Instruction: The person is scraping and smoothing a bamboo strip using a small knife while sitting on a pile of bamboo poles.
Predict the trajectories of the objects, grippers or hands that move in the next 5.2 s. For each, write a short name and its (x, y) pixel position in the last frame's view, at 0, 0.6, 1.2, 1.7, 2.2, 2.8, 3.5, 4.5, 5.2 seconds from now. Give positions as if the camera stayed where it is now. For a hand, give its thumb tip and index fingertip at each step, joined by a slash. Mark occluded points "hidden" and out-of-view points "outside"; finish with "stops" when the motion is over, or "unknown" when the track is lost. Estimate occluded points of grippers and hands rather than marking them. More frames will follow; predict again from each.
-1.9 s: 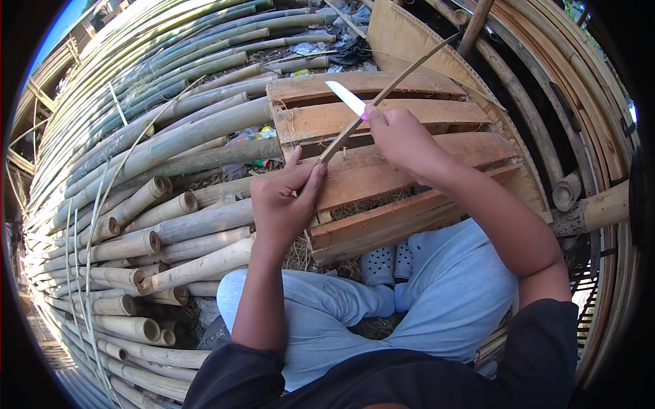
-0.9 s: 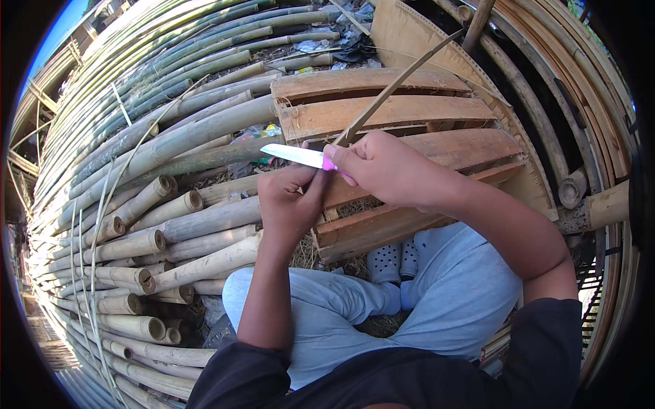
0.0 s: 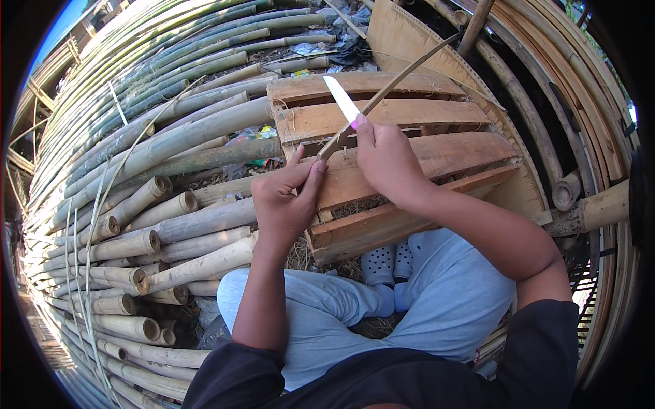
small knife with pink handle: (354, 118) (347, 115) (341, 129) (348, 122) (342, 130) (343, 126) (346, 117) (351, 109) (358, 101)
right hand: (358, 117)/(356, 144) (355, 113)/(356, 147) (350, 126)/(349, 163) (355, 120)/(360, 159) (352, 128)/(355, 165) (350, 127)/(360, 152) (355, 113)/(363, 148) (340, 133)/(349, 129) (340, 126)/(351, 130)

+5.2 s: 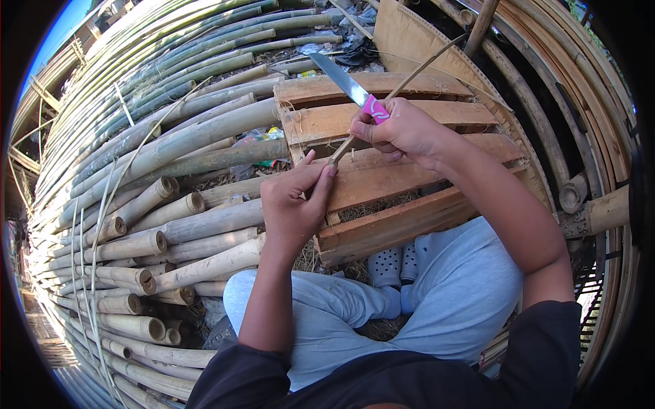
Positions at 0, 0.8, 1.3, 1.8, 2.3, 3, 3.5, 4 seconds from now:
small knife with pink handle: (366, 102) (414, 63) (363, 132) (372, 117) (359, 131) (363, 129) (372, 113) (357, 124)
right hand: (348, 127)/(359, 131) (406, 66)/(407, 77) (376, 120)/(378, 148) (376, 111)/(376, 139) (365, 125)/(366, 153) (370, 121)/(370, 151) (374, 115)/(374, 143) (363, 135)/(372, 152)

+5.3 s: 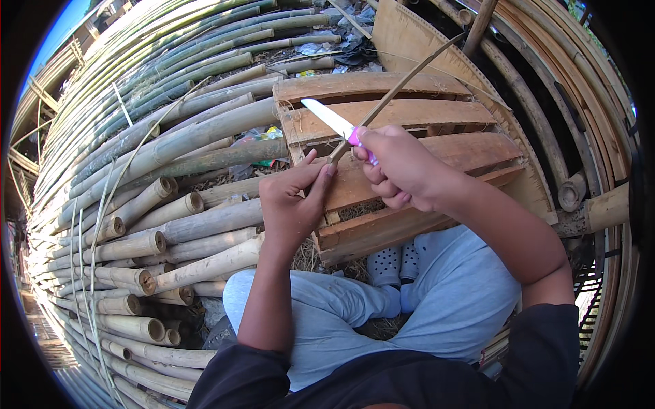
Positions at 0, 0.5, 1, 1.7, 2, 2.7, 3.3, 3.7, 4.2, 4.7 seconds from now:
small knife with pink handle: (350, 133) (352, 132) (351, 132) (353, 113) (353, 115) (352, 118) (382, 102) (411, 151) (390, 166) (434, 117)
right hand: (359, 129)/(367, 152) (361, 132)/(367, 151) (359, 132)/(362, 152) (336, 154)/(350, 144) (341, 146)/(353, 143) (345, 145)/(361, 152) (387, 116)/(399, 134) (424, 150)/(421, 146) (407, 166)/(396, 156) (440, 114)/(444, 112)

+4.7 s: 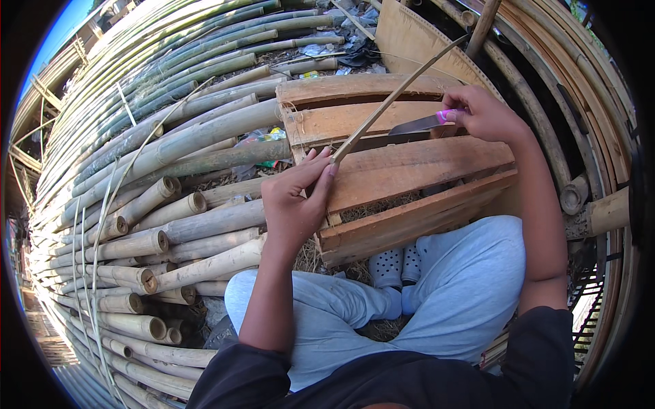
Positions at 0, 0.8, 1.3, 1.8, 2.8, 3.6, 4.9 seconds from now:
small knife with pink handle: (437, 120) (413, 84) (403, 87) (403, 89) (372, 119) (383, 108) (354, 136)
right hand: (443, 116)/(447, 114) (408, 88)/(413, 94) (405, 88)/(413, 98) (402, 95)/(411, 106) (380, 115)/(390, 124) (375, 121)/(385, 129) (356, 141)/(365, 148)

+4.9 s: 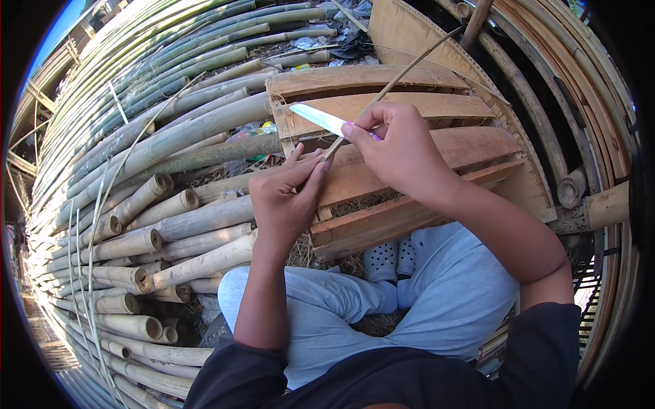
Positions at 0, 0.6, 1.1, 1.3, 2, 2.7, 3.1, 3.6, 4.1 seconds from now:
small knife with pink handle: (343, 129) (371, 93) (392, 80) (397, 78) (364, 109) (370, 100) (346, 135) (356, 117) (371, 91)
right hand: (345, 134)/(355, 141) (381, 89)/(389, 96) (393, 82)/(402, 91) (395, 85)/(402, 92) (373, 102)/(382, 110) (366, 111)/(375, 119) (363, 133)/(365, 132) (359, 130)/(362, 130) (373, 99)/(381, 104)

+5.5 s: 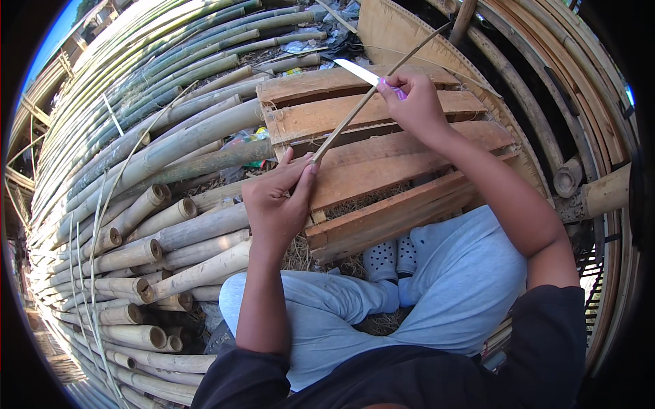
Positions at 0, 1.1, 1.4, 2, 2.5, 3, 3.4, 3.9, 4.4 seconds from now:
small knife with pink handle: (378, 82) (349, 117) (339, 138) (340, 132) (341, 126) (389, 75) (365, 97) (392, 69) (392, 67)
right hand: (372, 93)/(378, 97) (356, 119)/(365, 119) (355, 128)/(365, 129) (349, 133)/(355, 131) (339, 139)/(349, 140) (387, 79)/(397, 83) (374, 90)/(381, 91) (392, 74)/(394, 76) (387, 74)/(391, 79)

